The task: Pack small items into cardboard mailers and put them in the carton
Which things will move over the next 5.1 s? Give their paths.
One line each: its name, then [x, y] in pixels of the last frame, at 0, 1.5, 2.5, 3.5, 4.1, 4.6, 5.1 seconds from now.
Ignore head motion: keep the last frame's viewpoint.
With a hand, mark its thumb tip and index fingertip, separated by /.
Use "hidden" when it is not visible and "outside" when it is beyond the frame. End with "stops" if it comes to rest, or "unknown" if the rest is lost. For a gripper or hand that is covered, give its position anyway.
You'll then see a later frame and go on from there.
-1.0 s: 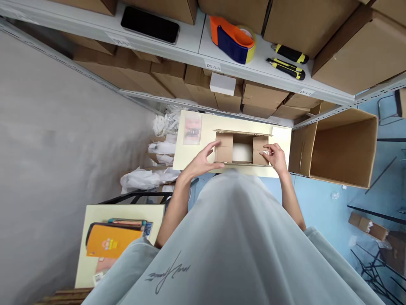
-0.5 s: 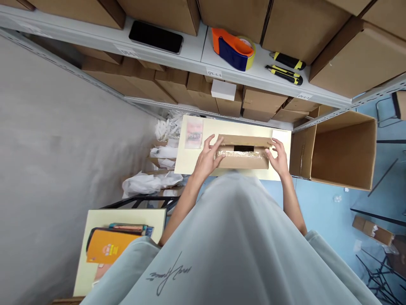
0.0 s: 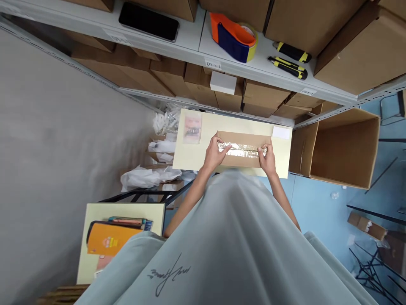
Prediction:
small cardboard mailer box: [242, 150] [239, 146] [225, 140] stops
orange and blue tape dispenser: [233, 38] [233, 38] [226, 32] [226, 147] [240, 152] [238, 153] [231, 156]
left hand: [229, 145]/[222, 143] [226, 138]/[221, 137] [219, 68]/[221, 67] [212, 158]/[211, 142] [217, 160]/[216, 157] [215, 156]/[213, 153] [205, 157]/[207, 160]
right hand: [259, 147]/[260, 148] [254, 145]/[256, 143] [234, 54]/[237, 40] [228, 160]/[228, 153] [247, 155]/[240, 153] [243, 158]/[237, 155] [240, 167]/[241, 163]

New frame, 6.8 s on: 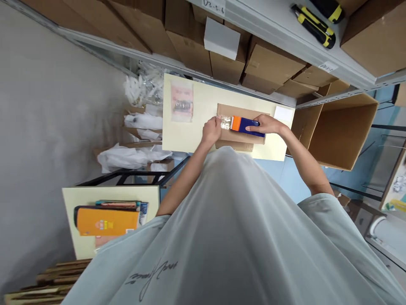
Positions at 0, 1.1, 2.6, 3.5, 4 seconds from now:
small cardboard mailer box: hidden [241, 127] [229, 128] [237, 126] [239, 127]
orange and blue tape dispenser: [247, 126] [288, 132] outside outside outside
right hand: [244, 130]/[257, 131] [285, 137]/[289, 135] [267, 21]/[269, 16] [248, 128]/[259, 123] [259, 125]/[253, 125]

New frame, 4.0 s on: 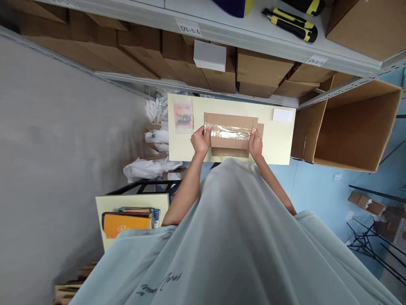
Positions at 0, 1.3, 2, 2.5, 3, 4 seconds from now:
scrap of old packing tape: hidden hidden [222, 108] [222, 108] [222, 108] [224, 120]
left hand: [210, 126]/[210, 132] [208, 120]/[211, 120] [207, 141]/[200, 132] [207, 131]/[209, 131] [205, 130]/[205, 120] [215, 123]/[218, 123]

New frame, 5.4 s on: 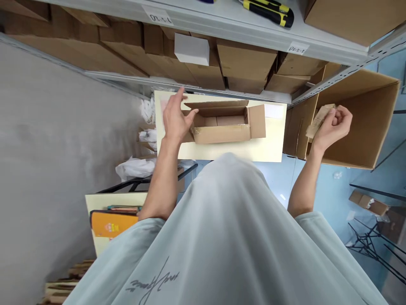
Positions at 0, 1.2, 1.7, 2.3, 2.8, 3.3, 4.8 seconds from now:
small cardboard mailer box: [220, 123] [220, 123] [220, 123] [220, 123] [220, 123] [219, 126] [210, 127]
pink item in translucent pouch: [165, 107] [165, 107] [165, 107] [161, 117] [143, 112] [262, 106] [218, 130]
scrap of old packing tape: [319, 121] [14, 109] hidden hidden hidden hidden hidden
left hand: [202, 109]/[190, 96] [27, 124]/[31, 117] [133, 112]/[131, 108] [163, 122]/[163, 124] [135, 128]/[158, 125] [212, 137]/[215, 130] [195, 144]/[196, 139]
right hand: [331, 112]/[339, 107] [28, 147]/[39, 137] [149, 135]/[159, 128] [164, 131]/[170, 127] [150, 129]/[169, 121] [264, 128]/[268, 119] [238, 127]/[236, 113]

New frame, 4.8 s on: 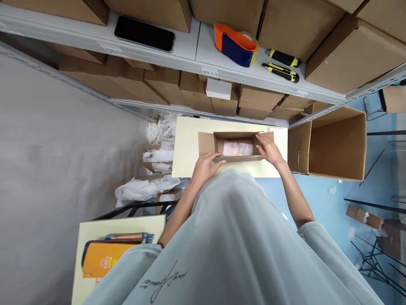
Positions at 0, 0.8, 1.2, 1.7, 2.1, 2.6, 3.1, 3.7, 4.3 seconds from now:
orange and blue tape dispenser: [235, 45] [235, 45] [235, 45] [235, 45] [235, 45] [235, 45] [235, 45] [232, 44] [221, 135]
left hand: [226, 160]/[224, 156] [228, 165]/[224, 149] [234, 161]/[229, 146] [232, 155]/[216, 134] [223, 146]/[219, 139] [226, 141]/[223, 140] [225, 113]/[228, 116] [224, 95]/[233, 95] [216, 154]/[216, 148]
right hand: [258, 146]/[255, 135] [262, 139]/[265, 126] [256, 133]/[259, 124] [257, 134]/[254, 138] [249, 143]/[251, 145] [251, 142]/[252, 145] [246, 103]/[246, 100] [236, 58]/[240, 47] [218, 153]/[217, 141]

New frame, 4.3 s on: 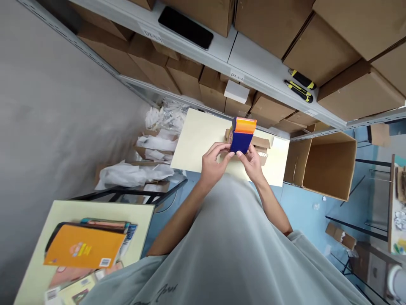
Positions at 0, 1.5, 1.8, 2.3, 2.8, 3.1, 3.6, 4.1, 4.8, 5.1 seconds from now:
small cardboard mailer box: [257, 147] [257, 147] [257, 147] [257, 147] [257, 147] [244, 133] [260, 138] [258, 144] [249, 147] [239, 148]
orange and blue tape dispenser: [242, 136] hidden [256, 150] [253, 142] [251, 142] [253, 143] [257, 143] [265, 150] [273, 157] [278, 159]
left hand: [234, 152]/[233, 147] [230, 151]/[227, 153] [215, 138]/[213, 141] [220, 138]/[217, 143] [220, 142]/[219, 143] [223, 142]/[219, 141] [226, 141]/[224, 143] [225, 140]/[222, 144] [223, 142]/[221, 144] [215, 141]/[213, 143]

